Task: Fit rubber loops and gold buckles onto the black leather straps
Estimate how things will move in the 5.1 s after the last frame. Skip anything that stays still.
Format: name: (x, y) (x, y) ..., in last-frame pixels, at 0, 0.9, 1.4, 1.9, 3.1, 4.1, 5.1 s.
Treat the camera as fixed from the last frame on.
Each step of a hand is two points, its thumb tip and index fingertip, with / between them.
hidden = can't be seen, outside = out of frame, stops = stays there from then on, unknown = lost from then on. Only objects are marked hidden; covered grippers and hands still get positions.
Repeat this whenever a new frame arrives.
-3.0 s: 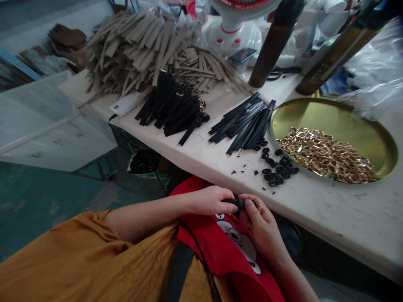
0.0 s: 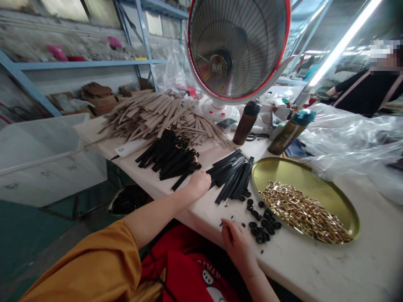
black leather strap: hidden (239, 257) (236, 247) (225, 235) (233, 220) (239, 222) (227, 213)
black rubber loop: hidden hidden hidden (253, 206) (248, 217) (233, 222) hidden
left hand: (205, 182)/(205, 182) (234, 203)/(228, 203) (233, 220)/(235, 219) (228, 218)/(233, 215) (231, 224)/(231, 229) (231, 223)/(234, 215) (229, 220)/(228, 222)
right hand: (225, 228)/(221, 222) (232, 243)/(221, 247) (233, 238)/(225, 248) (254, 209)/(254, 207) (250, 218)/(250, 211) (233, 225)/(231, 220) (286, 204)/(286, 206)

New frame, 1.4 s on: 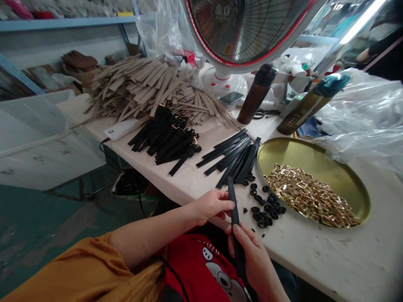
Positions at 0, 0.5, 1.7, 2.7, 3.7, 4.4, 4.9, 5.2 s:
black leather strap: (237, 235) (226, 222) (235, 207) (242, 210) (230, 201) (233, 199) (233, 199) (227, 202)
black rubber loop: hidden (256, 191) (253, 204) (235, 209) hidden hidden hidden hidden
left hand: (236, 207)/(237, 206) (229, 205)/(235, 201) (233, 213)/(233, 217) (234, 211)/(236, 202) (231, 209)/(230, 210) (235, 208)/(234, 209) (236, 206)/(234, 210) (230, 210)/(228, 212)
right hand: (234, 226)/(225, 234) (258, 194)/(257, 191) (255, 207)/(254, 198) (235, 212)/(233, 207) (293, 189)/(292, 191) (296, 190)/(295, 193) (284, 191)/(288, 197) (289, 196)/(288, 198)

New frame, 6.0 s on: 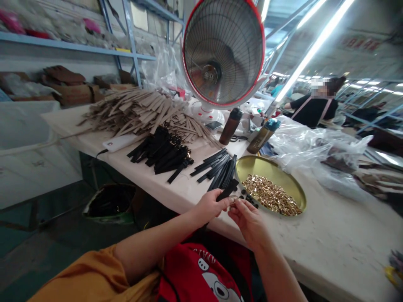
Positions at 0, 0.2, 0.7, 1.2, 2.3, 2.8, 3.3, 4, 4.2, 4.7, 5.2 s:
black leather strap: (225, 192) (222, 199) (224, 211) (228, 208) (233, 197) (227, 192) (224, 195) (223, 189) (223, 187) (223, 188) (220, 190)
gold buckle: (232, 202) (228, 210) (237, 209) (225, 208) (228, 194) hidden hidden hidden hidden hidden hidden
black rubber loop: hidden hidden hidden hidden hidden hidden (242, 195) (233, 187) (231, 187) (230, 189) (228, 191)
left hand: (233, 199)/(229, 202) (228, 208)/(223, 211) (220, 216)/(219, 223) (225, 215)/(227, 214) (235, 195)/(227, 200) (228, 191)/(225, 197) (224, 194)/(221, 201) (224, 188)/(222, 194) (223, 187)/(221, 192) (223, 188)/(222, 193) (220, 191)/(221, 193)
right hand: (237, 202)/(234, 202) (229, 211)/(229, 205) (238, 212)/(241, 206) (229, 211)/(231, 213) (234, 200)/(231, 201) (261, 184)/(261, 185) (242, 190)/(243, 193) (236, 187)/(235, 183) (234, 186)/(235, 187) (230, 191)/(232, 190) (231, 191)/(231, 191)

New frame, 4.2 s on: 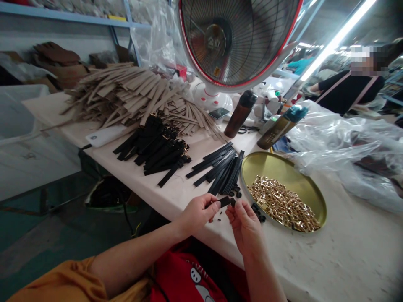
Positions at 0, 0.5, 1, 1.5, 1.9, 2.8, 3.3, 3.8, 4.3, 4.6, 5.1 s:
black leather strap: (222, 202) (223, 203) (218, 205) (218, 216) (222, 217) (216, 222) (216, 227) (218, 233) (218, 235) (217, 238) (216, 239)
gold buckle: hidden hidden hidden hidden hidden (228, 224) (234, 227) (235, 237) (236, 239) (237, 246) (237, 244)
black rubber loop: (232, 202) (232, 204) (229, 207) (225, 216) (225, 217) hidden hidden hidden hidden hidden hidden
left hand: (222, 204)/(219, 208) (221, 205)/(221, 209) (218, 208)/(219, 209) (216, 219)/(218, 223) (220, 220)/(227, 215) (220, 225)/(217, 222) (216, 236)/(218, 229) (219, 235)/(217, 233) (218, 240)/(221, 233) (217, 248)/(216, 247) (213, 250)/(209, 253)
right hand: (237, 203)/(237, 202) (231, 208)/(234, 206) (232, 209)/(232, 207) (230, 214)/(230, 214) (233, 214)/(229, 210) (227, 225)/(222, 224) (224, 223)/(226, 219) (223, 231)/(222, 232) (225, 233)/(225, 233) (227, 236)/(226, 235) (226, 237)/(225, 235)

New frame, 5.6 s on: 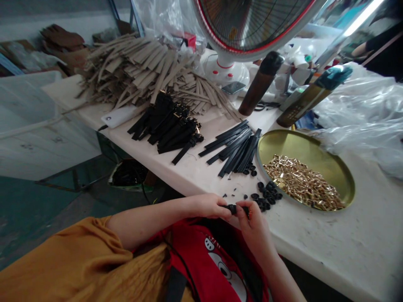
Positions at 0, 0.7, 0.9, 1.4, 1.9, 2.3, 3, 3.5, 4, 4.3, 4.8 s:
black leather strap: (230, 208) (236, 219) (238, 225) (233, 212) (231, 211) (234, 224) (239, 220) (235, 188) (216, 177) stops
black leather strap: hidden hidden hidden hidden hidden hidden hidden hidden hidden (243, 136) (218, 228)
gold buckle: (253, 218) (256, 223) (262, 232) (256, 218) (251, 217) (255, 229) (257, 226) (245, 200) (237, 182) stops
left hand: (233, 218)/(228, 221) (237, 220)/(235, 232) (244, 226)/(237, 244) (235, 224)/(232, 224) (232, 222)/(230, 226) (236, 222)/(227, 234) (236, 223)/(228, 230) (236, 193)/(226, 196) (231, 164)/(227, 163) (243, 141)/(234, 136) (241, 222)/(240, 223)
right hand: (237, 207)/(237, 206) (240, 216)/(235, 208) (244, 225)/(236, 213) (241, 209)/(240, 211) (236, 210)/(236, 213) (239, 222)/(235, 217) (246, 216)/(240, 205) (241, 190)/(239, 184) (247, 194)/(244, 190) (256, 197)/(252, 192) (282, 169)/(282, 172)

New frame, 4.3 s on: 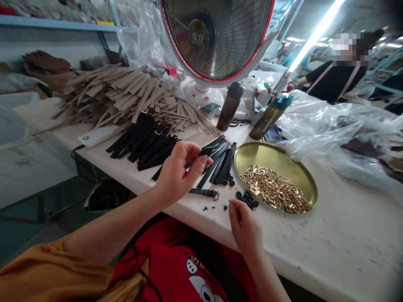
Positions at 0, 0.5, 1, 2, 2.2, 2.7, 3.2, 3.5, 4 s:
black leather strap: (205, 153) (197, 245) (208, 212) (210, 210) (211, 212) (202, 232) (214, 224) (218, 221) (216, 219)
gold buckle: hidden hidden (253, 181) (220, 219) (221, 223) (236, 214) (229, 222) (219, 219) (218, 215)
left hand: (205, 157)/(199, 154) (219, 235)/(219, 236) (221, 201)/(224, 202) (218, 218)/(213, 220) (218, 222)/(215, 223) (215, 226)/(224, 230) (213, 227)/(213, 235) (220, 227)/(218, 231) (219, 222)/(216, 228)
right hand: (232, 208)/(229, 203) (257, 179)/(258, 181) (250, 182)/(250, 183) (221, 228)/(220, 228) (219, 226)/(221, 218) (237, 216)/(240, 212) (229, 220)/(228, 217) (222, 224)/(220, 229) (221, 221)/(221, 219)

